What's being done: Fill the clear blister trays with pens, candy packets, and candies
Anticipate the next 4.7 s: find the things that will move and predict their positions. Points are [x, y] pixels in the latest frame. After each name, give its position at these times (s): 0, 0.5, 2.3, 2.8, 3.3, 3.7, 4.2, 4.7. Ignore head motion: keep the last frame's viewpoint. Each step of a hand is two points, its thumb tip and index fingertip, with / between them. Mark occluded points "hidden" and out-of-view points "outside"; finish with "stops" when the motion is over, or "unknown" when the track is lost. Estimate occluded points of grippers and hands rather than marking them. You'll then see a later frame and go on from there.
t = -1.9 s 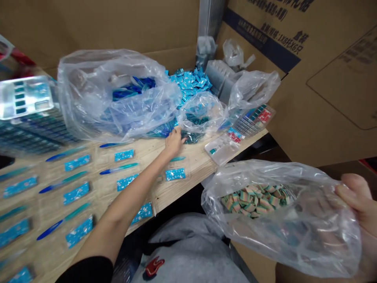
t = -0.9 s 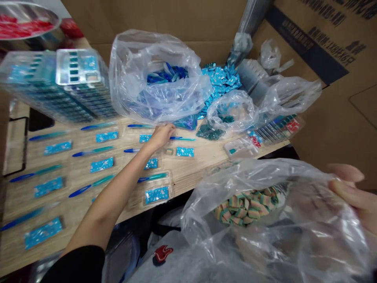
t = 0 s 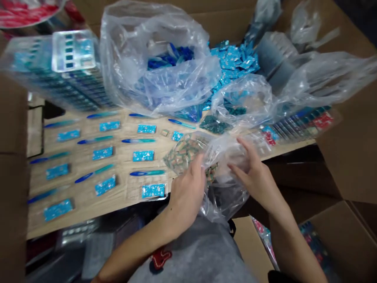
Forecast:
small stack of tan-green candies: hidden hidden hidden hidden [225, 169] [233, 165] [229, 163] [228, 164]
left hand: [200, 169]/[201, 155] [196, 136]/[194, 146] [150, 185]/[144, 174] [145, 183]/[146, 172] [178, 173]/[187, 155] [226, 169]/[224, 162] [216, 166]/[225, 160] [211, 169]/[224, 165]
right hand: [230, 164]/[235, 140] [233, 159]/[233, 168] [203, 142]/[203, 148] [201, 150]/[198, 156] [220, 166]/[222, 166] [233, 162]/[229, 155] [232, 162]/[226, 157] [230, 164]/[231, 183]

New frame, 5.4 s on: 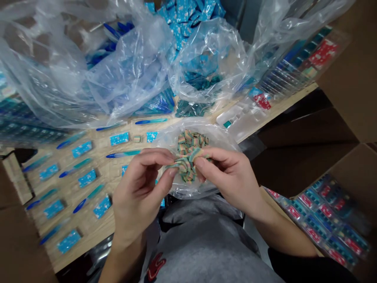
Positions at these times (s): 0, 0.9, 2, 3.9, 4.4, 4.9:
small stack of tan-green candies: [187, 163] [186, 167] [181, 168] [128, 204] stops
left hand: [173, 165]/[175, 165] [172, 168]/[188, 160] [171, 170]/[176, 157] [114, 203]/[115, 200] [188, 171]/[191, 159] [179, 168]/[187, 161]
right hand: [192, 159]/[195, 177] [186, 175]/[179, 171] [187, 180]/[166, 168] [197, 158]/[194, 159] [197, 165]/[201, 164] [191, 168]/[195, 162]

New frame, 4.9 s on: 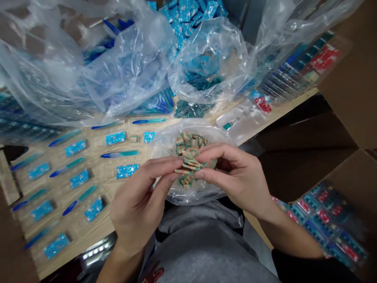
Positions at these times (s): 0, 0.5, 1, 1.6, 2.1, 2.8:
small stack of tan-green candies: [190, 164] [182, 168] [185, 168] [179, 170] [189, 176] [195, 177]
left hand: [176, 171]/[184, 164] [169, 173]/[174, 172] [172, 174]/[181, 163] [171, 171]/[169, 162] [180, 184]/[182, 183] [175, 178]/[190, 173]
right hand: [188, 172]/[193, 165] [182, 176]/[187, 172] [180, 176]/[189, 175] [182, 177]/[185, 178] [193, 170]/[194, 174] [185, 189]/[187, 175]

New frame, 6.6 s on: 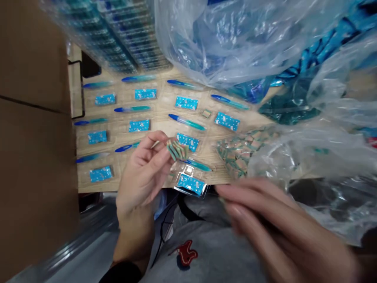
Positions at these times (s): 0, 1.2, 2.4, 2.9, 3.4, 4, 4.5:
small stack of tan-green candies: [177, 149] [163, 133] [166, 135] stops
left hand: [175, 149]/[167, 137] [159, 134]/[158, 128] [155, 137]/[163, 132] [110, 157]/[112, 148] [127, 159]/[129, 151] [374, 211]/outside [367, 196]/outside

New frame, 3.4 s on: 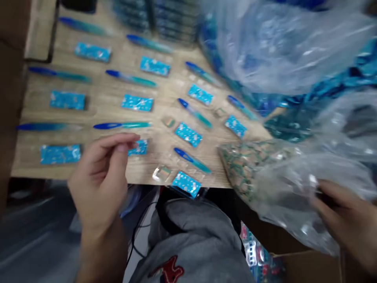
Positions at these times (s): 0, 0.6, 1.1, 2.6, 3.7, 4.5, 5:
small stack of tan-green candies: hidden [376, 229] outside outside outside outside [340, 195]
left hand: [127, 144]/[135, 135] [375, 232]/outside [376, 220]/outside outside outside outside [319, 199]/[353, 202]
right hand: [298, 187]/[298, 188] [350, 223]/[373, 216] outside outside outside outside [361, 222]/[362, 206]

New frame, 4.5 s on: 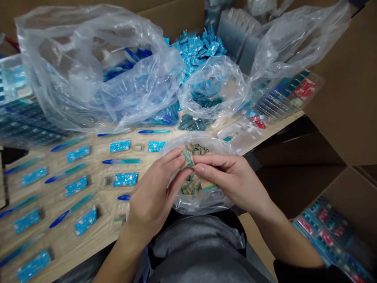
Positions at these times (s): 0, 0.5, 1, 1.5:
small stack of tan-green candies: [188, 159] [133, 173] [19, 255] [50, 248]
left hand: [189, 170]/[190, 163] [129, 183]/[118, 179] [12, 257]/[13, 260] [41, 253]/[49, 247]

